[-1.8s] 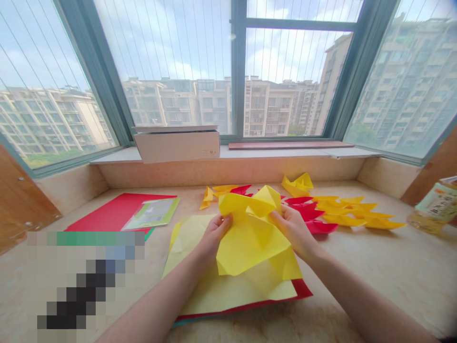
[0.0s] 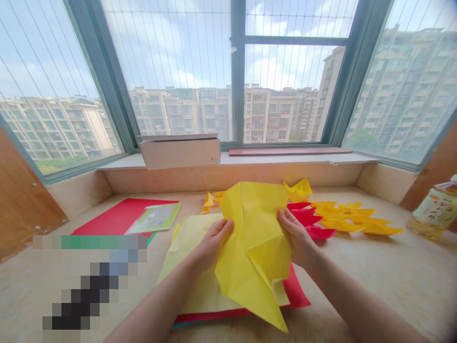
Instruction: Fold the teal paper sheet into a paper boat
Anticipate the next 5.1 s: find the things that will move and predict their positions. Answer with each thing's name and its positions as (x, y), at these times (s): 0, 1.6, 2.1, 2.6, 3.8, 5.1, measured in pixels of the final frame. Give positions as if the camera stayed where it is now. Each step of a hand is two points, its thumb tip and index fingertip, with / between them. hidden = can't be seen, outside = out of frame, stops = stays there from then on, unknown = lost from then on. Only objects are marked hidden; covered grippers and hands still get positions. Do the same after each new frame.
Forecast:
creased yellow paper sheet: (253, 246) (221, 264) (222, 267) (224, 266) (236, 256) (232, 256)
left hand: (237, 223)/(244, 223) (184, 251)/(198, 233) (188, 254)/(204, 243) (207, 258)/(208, 239) (227, 274)/(236, 255) unknown
right hand: (277, 212)/(268, 208) (257, 241)/(244, 230) (255, 339)/(236, 268) (273, 301)/(250, 287) (234, 244)/(234, 233) (224, 264)/(226, 242)

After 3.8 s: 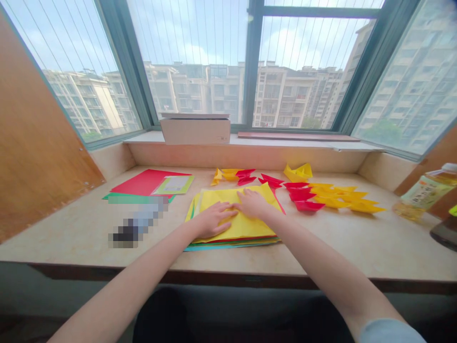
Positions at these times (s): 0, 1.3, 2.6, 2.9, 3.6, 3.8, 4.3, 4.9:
yellow origami boat paper: (296, 174) (296, 174) hidden hidden (259, 176) (250, 180) stops
right hand: (236, 207)/(236, 200) (228, 219)/(230, 206) unknown

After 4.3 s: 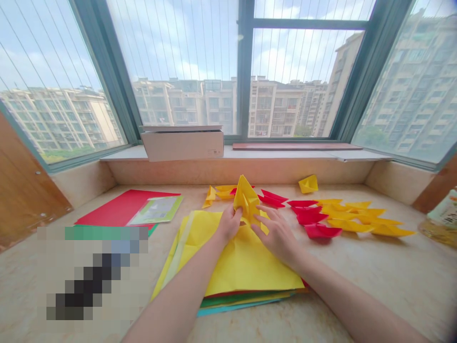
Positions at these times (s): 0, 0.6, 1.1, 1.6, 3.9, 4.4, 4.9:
yellow origami boat paper: (246, 200) (247, 202) (242, 199) (245, 194) (266, 208) (260, 208) (261, 209)
left hand: (245, 207)/(247, 206) (247, 208)/(249, 208) (243, 205)/(243, 203) (243, 205)/(244, 198) (263, 224)/(255, 198) (263, 224)/(258, 198) (257, 214)/(257, 197)
right hand: (255, 226)/(251, 217) (255, 226)/(252, 227) (266, 215)/(262, 215) (275, 203)/(272, 208) (261, 229)/(259, 229) unknown

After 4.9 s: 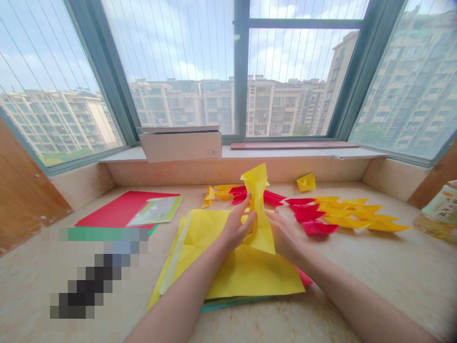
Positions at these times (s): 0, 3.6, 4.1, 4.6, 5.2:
yellow origami boat paper: (258, 208) (273, 229) (272, 246) (273, 240) (281, 212)

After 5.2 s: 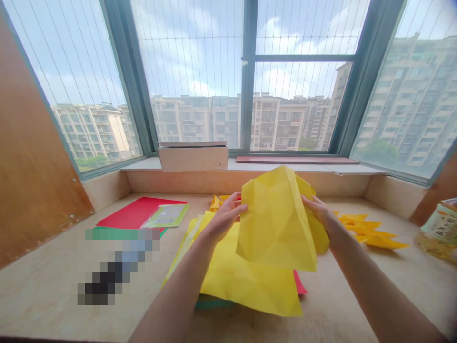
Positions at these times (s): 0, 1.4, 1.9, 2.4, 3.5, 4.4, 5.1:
yellow origami boat paper: (278, 219) (240, 242) (241, 249) (243, 247) (243, 246) (232, 254) (223, 258)
left hand: (250, 206)/(252, 197) (206, 223)/(208, 217) (207, 231)/(215, 219) unknown

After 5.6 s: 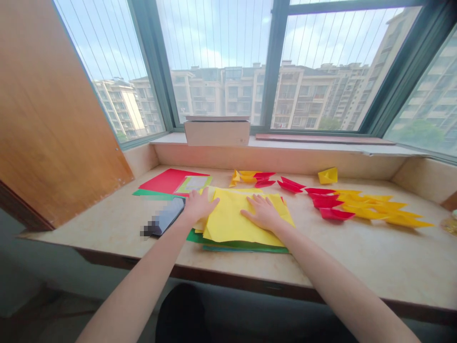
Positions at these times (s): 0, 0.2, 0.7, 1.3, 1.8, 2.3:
yellow origami boat paper: (244, 218) (245, 218) (246, 220) (255, 218) stops
left hand: (218, 200)/(208, 190) (216, 200)/(209, 190) (219, 197)/(214, 189) (221, 206)/(230, 197) (223, 181)/(224, 176) unknown

